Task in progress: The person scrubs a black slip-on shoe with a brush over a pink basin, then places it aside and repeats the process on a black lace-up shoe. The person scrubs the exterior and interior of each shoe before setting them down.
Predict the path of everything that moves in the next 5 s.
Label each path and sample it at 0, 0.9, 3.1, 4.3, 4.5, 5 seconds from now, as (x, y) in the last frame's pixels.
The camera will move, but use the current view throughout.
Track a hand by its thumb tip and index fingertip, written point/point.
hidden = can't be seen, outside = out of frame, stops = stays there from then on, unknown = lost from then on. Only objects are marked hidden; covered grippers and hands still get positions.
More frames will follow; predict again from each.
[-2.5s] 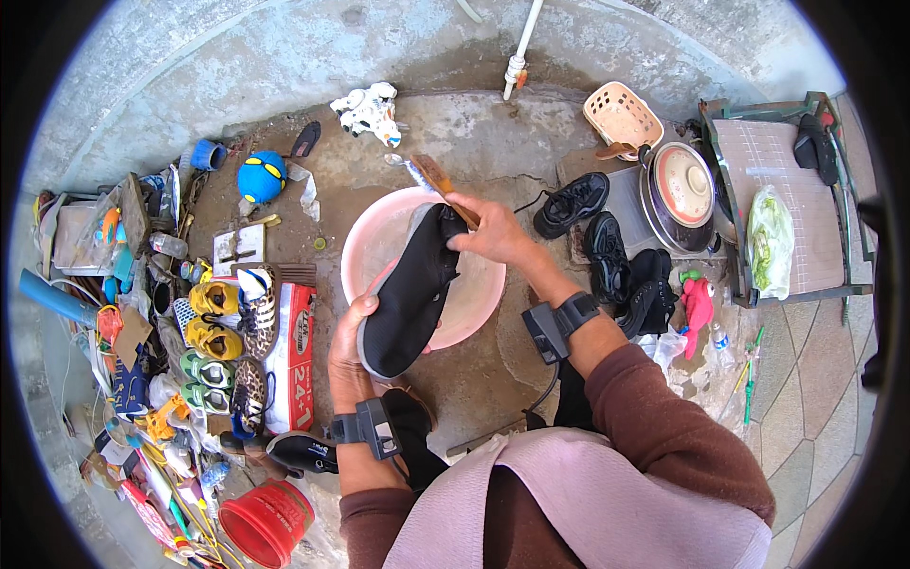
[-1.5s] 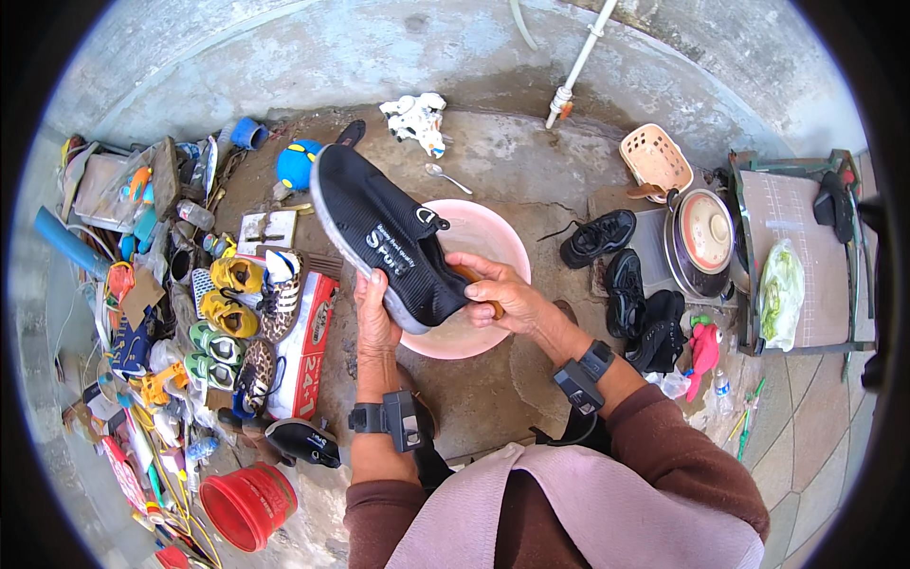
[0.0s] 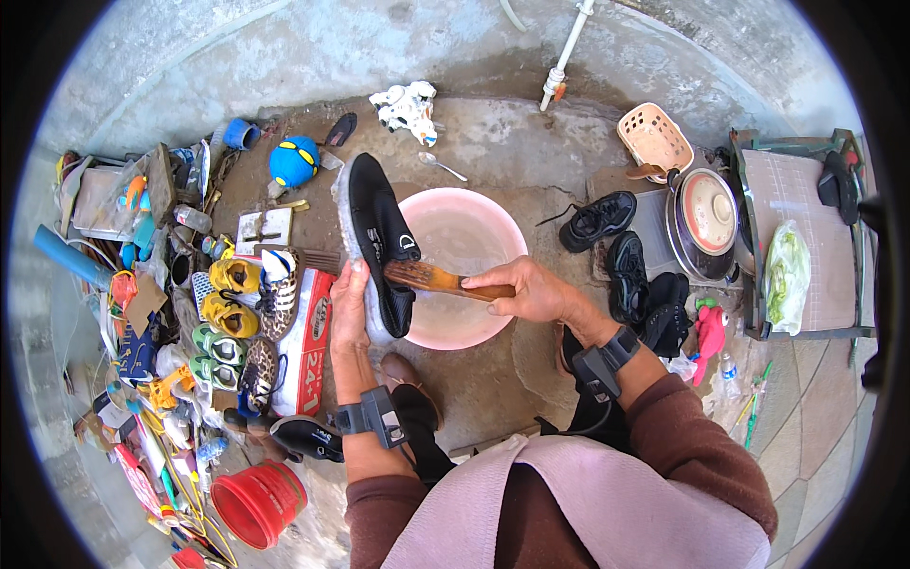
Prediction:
black slip-on shoe: (377, 245) (384, 252) (379, 273) (401, 256) (417, 260) (418, 259)
wooden-handled scrub brush: (444, 282) (444, 276) (446, 273) (445, 282) (457, 278) (462, 268)
left hand: (359, 260)/(371, 248) (374, 255)/(378, 250) (369, 263)/(359, 255) (372, 250)/(398, 243) (380, 246)/(410, 246) (408, 255)/(395, 237)
right hand: (493, 305)/(464, 281) (481, 304)/(458, 281) (501, 278)/(477, 274) (468, 302)/(449, 284) (458, 291)/(444, 269) (459, 274)/(449, 258)

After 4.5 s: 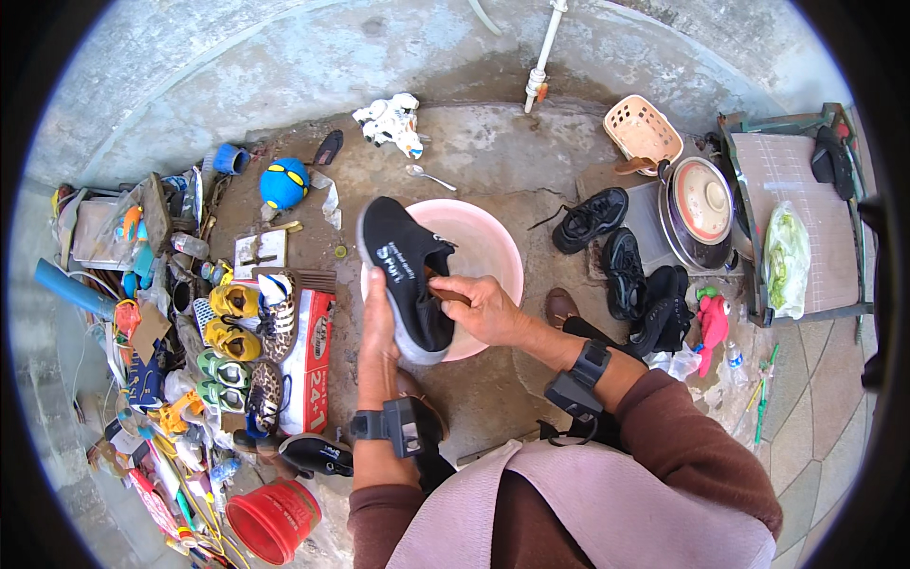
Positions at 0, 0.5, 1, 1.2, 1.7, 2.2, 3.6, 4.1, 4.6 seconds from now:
black slip-on shoe: (407, 277) (407, 277) (394, 277) (414, 279) (361, 268) (372, 265) (447, 291) (457, 261) (435, 282)
wooden-handled scrub brush: (446, 293) (452, 282) (437, 287) (452, 273) (437, 300) (443, 278) (441, 227) (457, 196) (417, 228)
left hand: (369, 267)/(399, 263) (397, 274)/(383, 256) (367, 269)/(389, 266) (402, 274)/(396, 258) (342, 280)/(350, 264) (331, 283)/(365, 257) (448, 305)/(430, 270) (453, 317)/(419, 260) (401, 277)/(445, 279)
right hand: (448, 306)/(433, 285) (449, 288)/(438, 273) (441, 295)/(425, 280) (453, 286)/(445, 269) (479, 309)/(452, 303) (495, 291)/(469, 275) (464, 254)/(455, 239) (476, 236)/(469, 212) (457, 296)/(437, 250)

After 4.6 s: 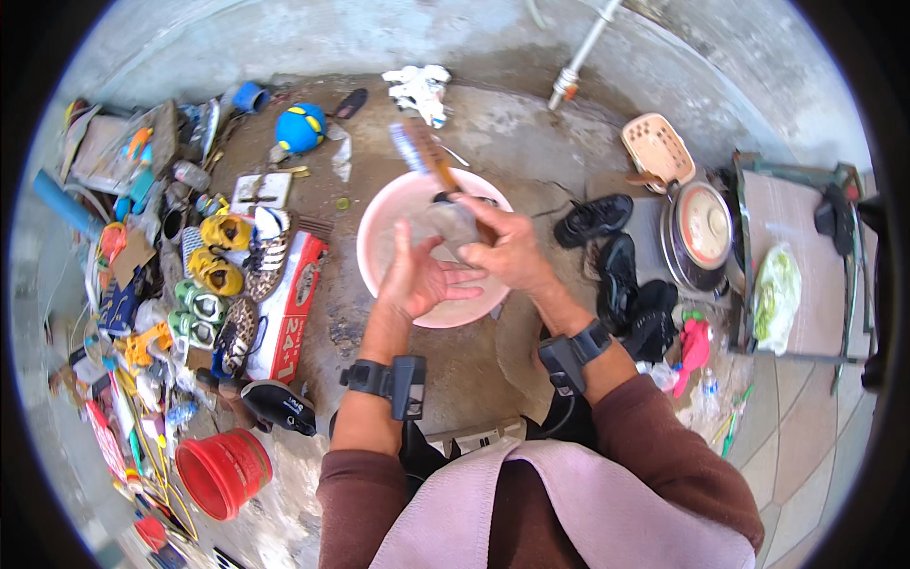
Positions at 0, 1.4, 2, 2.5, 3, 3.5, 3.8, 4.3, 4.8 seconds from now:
black slip-on shoe: (446, 228) (420, 233) (364, 220) (379, 228) (421, 237) (396, 229) (421, 231) (384, 217) (358, 218)
wooden-handled scrub brush: (439, 171) (442, 194) (466, 289) (406, 249) (452, 193) (407, 211) (451, 186) (466, 281) (424, 253)
left hand: (409, 221)/(449, 237) (413, 243)/(399, 209) (358, 233)/(356, 202) (353, 236)/(374, 216) (385, 231)/(418, 220) (359, 227)/(393, 215) (382, 233)/(423, 222) (352, 237)/(384, 210) (346, 235)/(358, 207)
right hand: (465, 246)/(455, 195) (477, 243)/(460, 214) (477, 295)/(472, 286) (454, 291)/(434, 260) (453, 234)/(445, 206) (429, 250)/(419, 225) (470, 218)/(461, 201) (477, 287)/(473, 282) (457, 287)/(444, 262)

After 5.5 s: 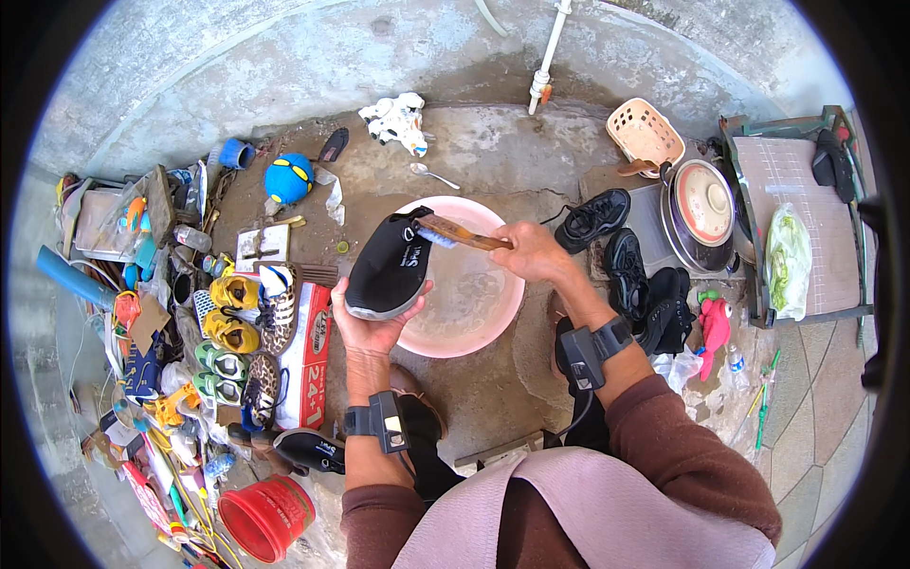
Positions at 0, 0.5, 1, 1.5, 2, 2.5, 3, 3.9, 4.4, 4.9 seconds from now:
black slip-on shoe: (390, 266) (429, 281) (413, 295) (424, 252) (393, 272) (349, 278) (365, 296) (199, 400) (281, 544) (307, 464)
wooden-handled scrub brush: (459, 233) (441, 206) (431, 226) (415, 193) (442, 231) (460, 257) (430, 242) (518, 226) (508, 236) (508, 248)
left hand: (344, 274)/(393, 251) (400, 271)/(440, 263) (381, 267)/(434, 262) (421, 278)/(408, 234) (423, 288)/(419, 254) (339, 272)/(367, 257) (366, 263)/(372, 265) (220, 381)/(211, 359) (306, 513)/(295, 501) (338, 445)/(325, 433)
right hand: (495, 256)/(493, 240) (470, 249)/(471, 226) (460, 272)/(452, 220) (476, 230)/(461, 219) (459, 239)/(437, 222) (480, 275)/(475, 267) (475, 272)/(458, 255) (542, 254)/(539, 233) (535, 265)/(534, 242) (535, 275)/(531, 257)

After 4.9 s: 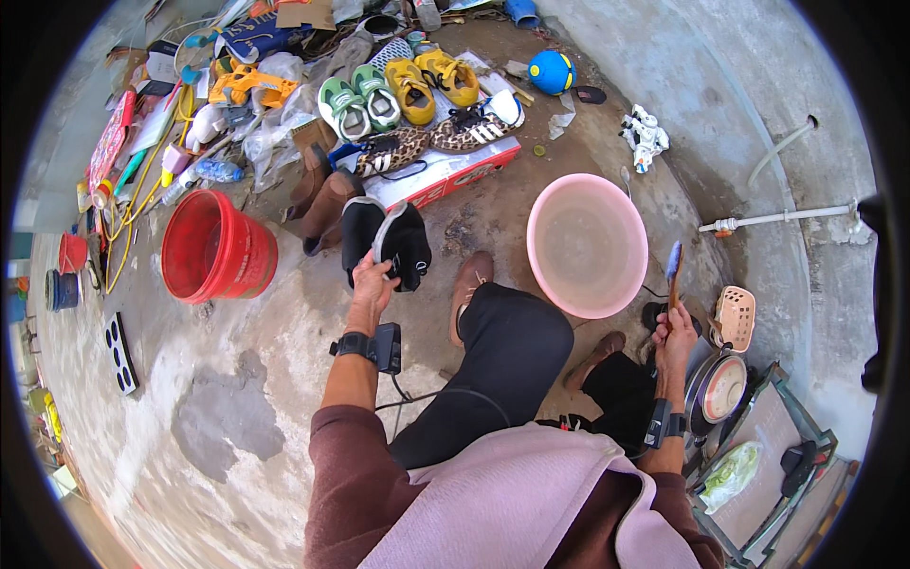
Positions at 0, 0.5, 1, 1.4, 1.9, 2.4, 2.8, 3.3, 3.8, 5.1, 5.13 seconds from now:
black slip-on shoe: (402, 246) (430, 224) (419, 216) (433, 218) stops
wooden-handled scrub brush: (673, 280) (665, 272) (663, 265) (698, 246) (708, 440) (619, 469) (642, 413) (672, 438) (750, 384) (605, 276) (604, 279)
black lace-up high-top shoe: (660, 415) (660, 415) (660, 415) (660, 415) (660, 415) (660, 415) (663, 414) (664, 422) (729, 386) (577, 271) (575, 271)
left hand: (389, 262)/(387, 241) (412, 236)/(410, 229) (402, 229)/(395, 232) (397, 243)/(398, 249) (460, 138)/(461, 139) (636, 265)/(635, 260) (609, 267)/(604, 264) (617, 272)/(613, 268) (658, 301)/(654, 294) (546, 273)/(537, 260) (541, 271)/(530, 258)
right hand: (672, 309)/(674, 298) (665, 305)/(666, 294) (664, 300)/(665, 289) (688, 290)/(697, 273) (688, 448)/(685, 450) (600, 472)/(597, 472) (621, 412)/(624, 427) (645, 441)/(648, 444) (716, 403)/(722, 402) (602, 288)/(603, 280) (600, 288)/(601, 281)

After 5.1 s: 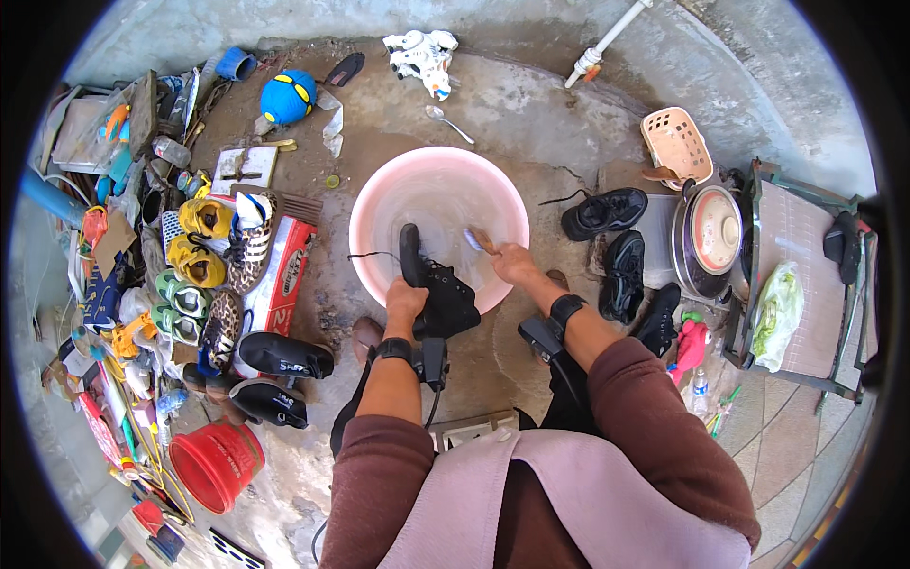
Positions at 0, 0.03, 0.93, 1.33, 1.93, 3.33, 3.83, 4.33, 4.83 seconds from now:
wooden-handled scrub brush: (483, 243) (485, 246) (426, 254) (445, 246) (468, 291) (481, 215) (494, 216) (497, 219) (459, 253)
black lace-up high-top shoe: (435, 284) (434, 285) (417, 281) (422, 276) (425, 287) (432, 238) (439, 240) (442, 242) (426, 279)
left hand: (425, 290)/(411, 282) (419, 292)/(404, 284) (406, 295)/(399, 294) (403, 290)/(389, 283) (447, 282)/(429, 267) (416, 282)/(400, 271) (421, 275)/(405, 266) (433, 276)/(416, 271) (401, 284)/(394, 291)
right hand: (488, 260)/(487, 246) (486, 260)/(485, 248) (447, 281)/(449, 276) (460, 263)/(457, 258) (471, 319)/(466, 307) (503, 239)/(496, 222) (518, 245)/(510, 229) (520, 245)/(510, 230) (482, 278)/(472, 267)

